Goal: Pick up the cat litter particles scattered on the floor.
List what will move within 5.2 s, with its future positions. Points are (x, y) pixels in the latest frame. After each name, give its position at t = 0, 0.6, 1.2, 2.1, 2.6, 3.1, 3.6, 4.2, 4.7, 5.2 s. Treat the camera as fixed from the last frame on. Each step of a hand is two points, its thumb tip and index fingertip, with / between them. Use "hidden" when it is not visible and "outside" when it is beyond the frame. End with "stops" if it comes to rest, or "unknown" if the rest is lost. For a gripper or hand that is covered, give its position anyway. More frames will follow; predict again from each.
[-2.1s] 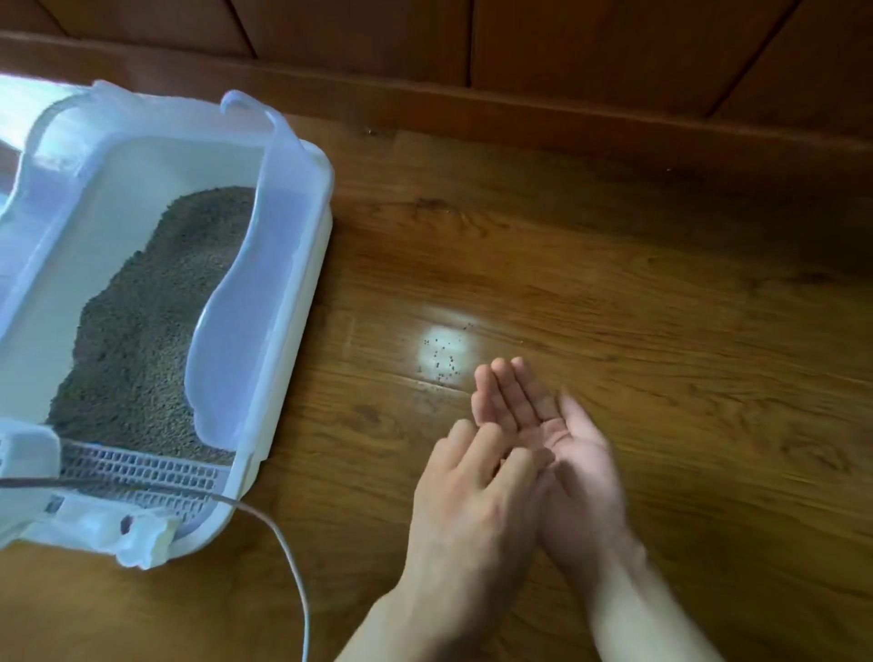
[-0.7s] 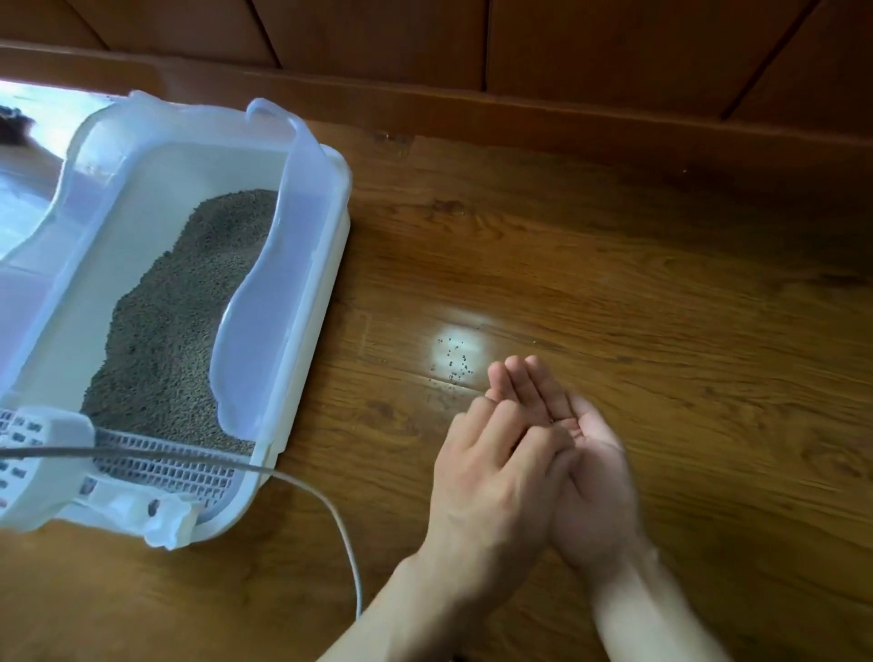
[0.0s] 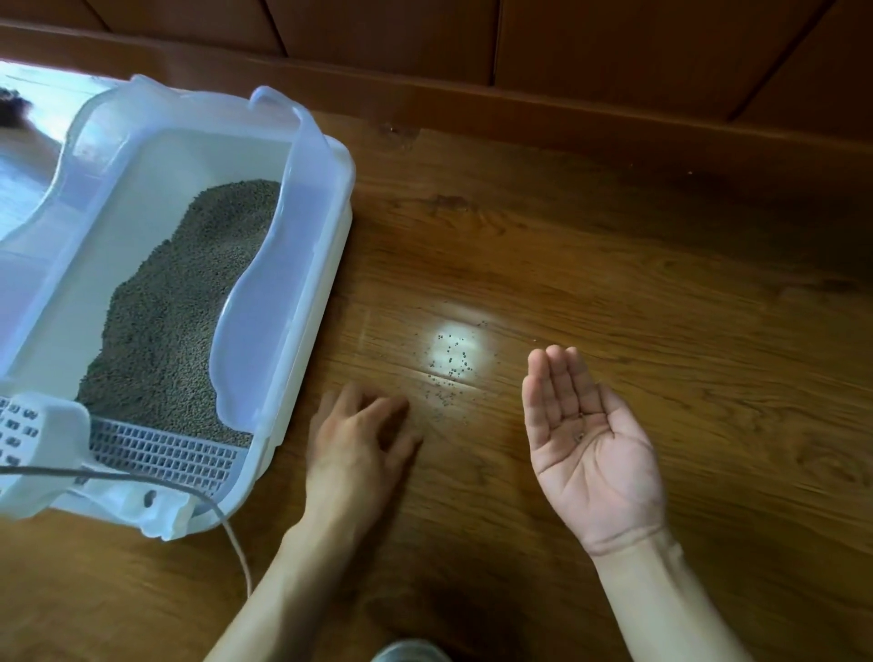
left hand: (417, 425)/(406, 396) (404, 403)/(397, 414) (477, 388)/(480, 385) (442, 399)/(441, 407) (441, 366)/(450, 362) (556, 417)/(568, 413) (536, 399)/(556, 385) (442, 424)/(449, 378) (438, 402)/(440, 406) (445, 389)/(452, 386)
right hand: (589, 380)/(558, 355) (586, 384)/(550, 360) (572, 382)/(534, 358) (582, 379)/(548, 353) (588, 383)/(543, 364) (581, 377)/(542, 359) (587, 367)/(550, 347) (595, 367)/(561, 342) stops

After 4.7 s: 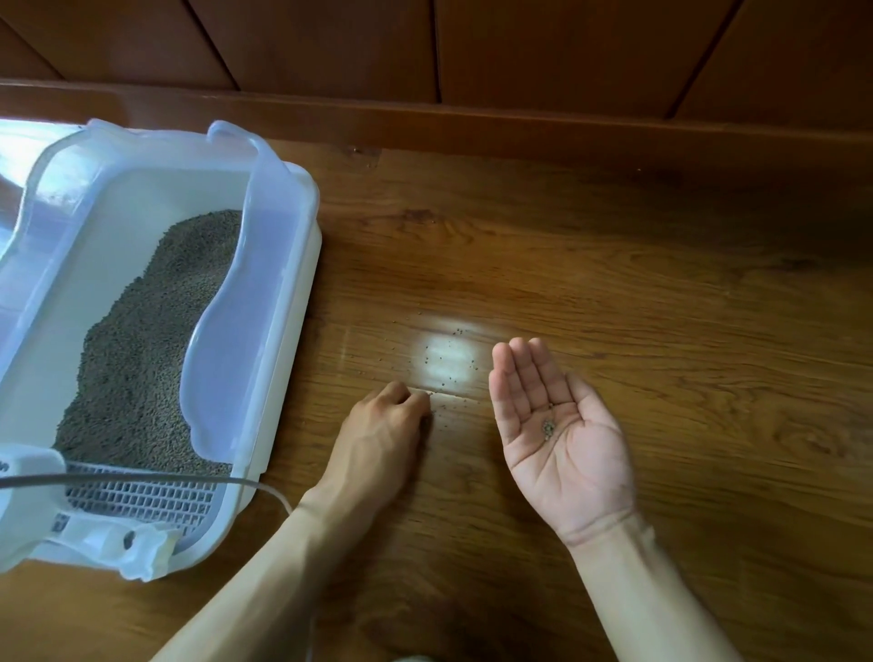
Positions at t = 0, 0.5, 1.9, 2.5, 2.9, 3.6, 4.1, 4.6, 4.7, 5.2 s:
left hand: (419, 415)/(421, 418) (421, 401)/(426, 397) (409, 439)/(424, 396) (406, 449)/(416, 444) (424, 427)/(433, 422) (472, 383)/(478, 383) (431, 429)/(450, 402) (414, 423)/(419, 414) (410, 429)/(418, 418) (425, 409)/(427, 404)

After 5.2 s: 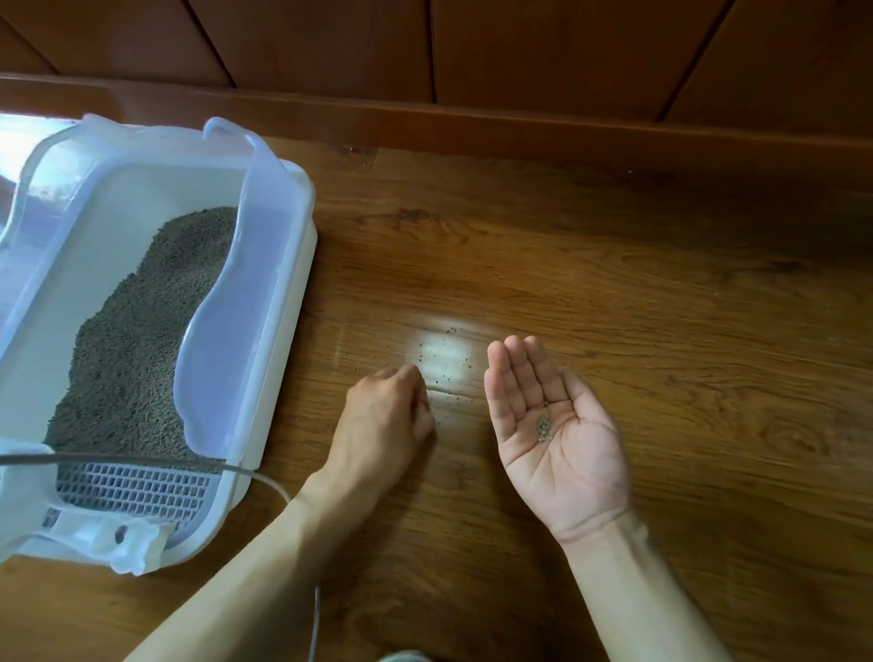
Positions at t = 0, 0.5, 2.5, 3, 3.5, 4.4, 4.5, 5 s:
gray cat litter granules: (543, 427) hidden hidden hidden (546, 427) (536, 432) (537, 434) (529, 438)
left hand: (418, 406)/(420, 401) (536, 428)/(538, 406) unknown

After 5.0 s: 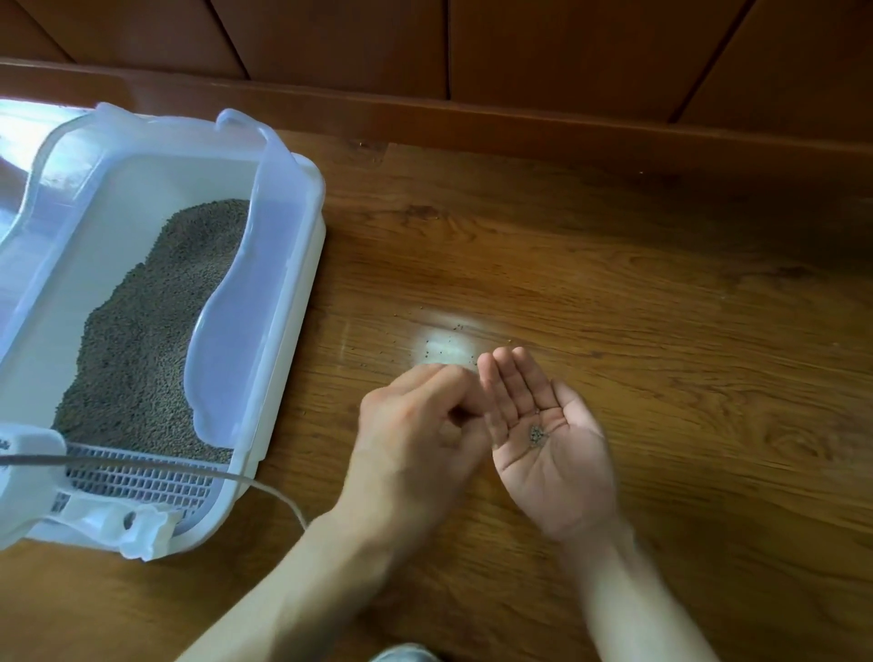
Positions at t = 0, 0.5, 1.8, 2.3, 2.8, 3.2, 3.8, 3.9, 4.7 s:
left hand: (478, 414)/(478, 414) (562, 429)/(555, 436) (396, 432)/(403, 429) unknown

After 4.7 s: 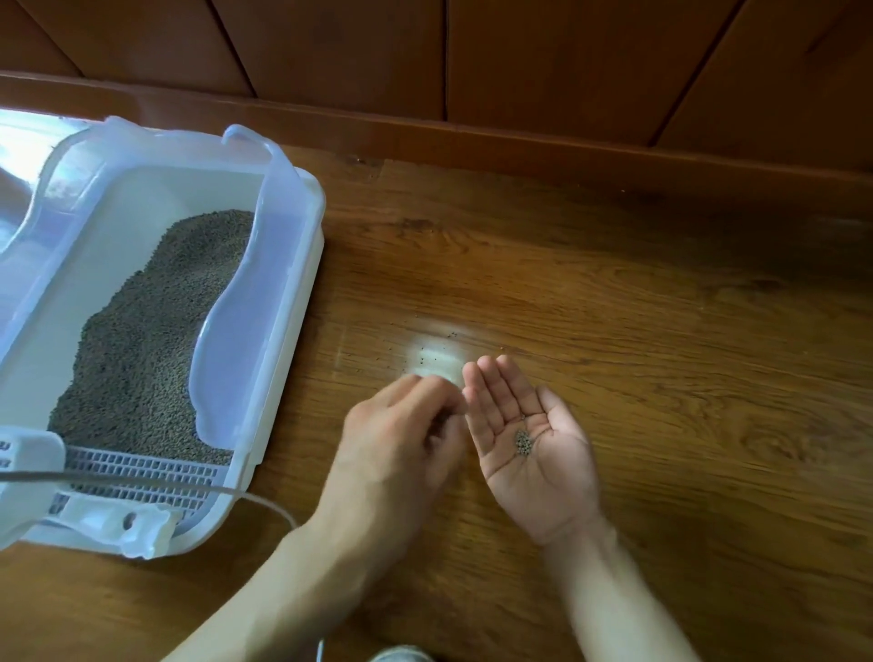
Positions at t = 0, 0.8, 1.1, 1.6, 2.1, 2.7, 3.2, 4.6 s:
gray cat litter granules: (524, 444) (549, 428) (589, 414) (574, 420) (623, 437) (569, 404) (555, 418) (535, 426)
left hand: (453, 412)/(458, 414) (497, 463)/(486, 473) (445, 377)/(434, 335) (474, 405)/(452, 364) (518, 403)/(503, 371) (516, 438)/(517, 402) (397, 426)/(415, 381) (409, 455)/(425, 439)
right hand: (532, 382)/(491, 366) (546, 379)/(516, 356) (605, 358)/(574, 330) (586, 365)/(556, 339) (642, 379)/(612, 351) (578, 350)/(547, 322) (566, 361)/(536, 336) (546, 367)/(510, 348)

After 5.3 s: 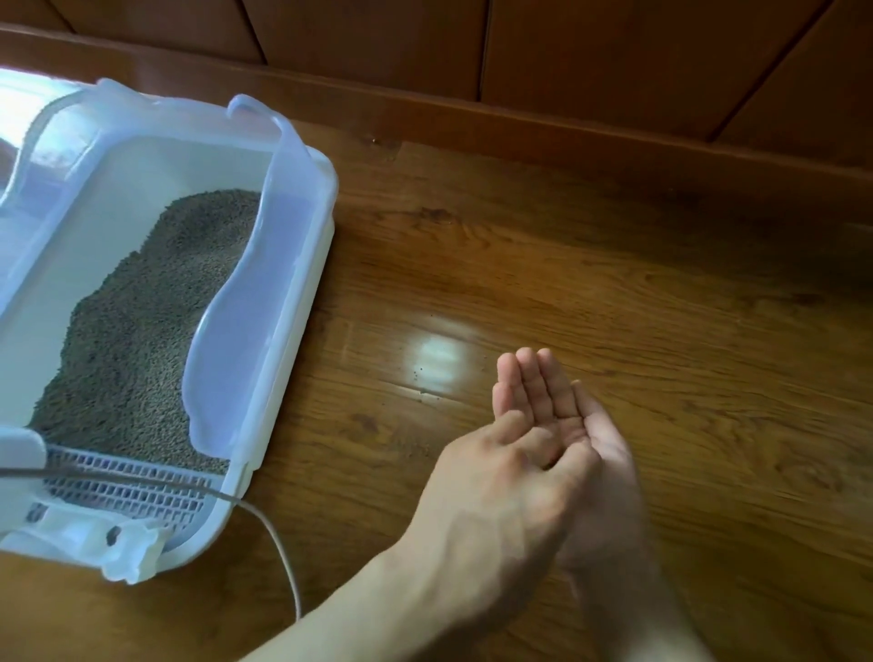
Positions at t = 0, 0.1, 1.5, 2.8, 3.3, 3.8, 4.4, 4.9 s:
gray cat litter granules: (563, 442) (562, 440) (559, 454) (564, 446) (551, 456) (561, 442) (563, 445) (565, 450)
left hand: (632, 486)/(615, 409) (629, 490)/(604, 439) (514, 430)/(495, 446) (409, 452)/(404, 452) (497, 434)/(487, 442) (526, 449)/(521, 458) (400, 460)/(400, 458) (412, 435)/(406, 447)
right hand: (570, 386)/(532, 361) (580, 385)/(548, 360) (565, 386)/(528, 371) (572, 385)/(534, 361) (561, 394)/(520, 378) (569, 383)/(529, 361) (571, 383)/(533, 358) (575, 385)/(537, 362)

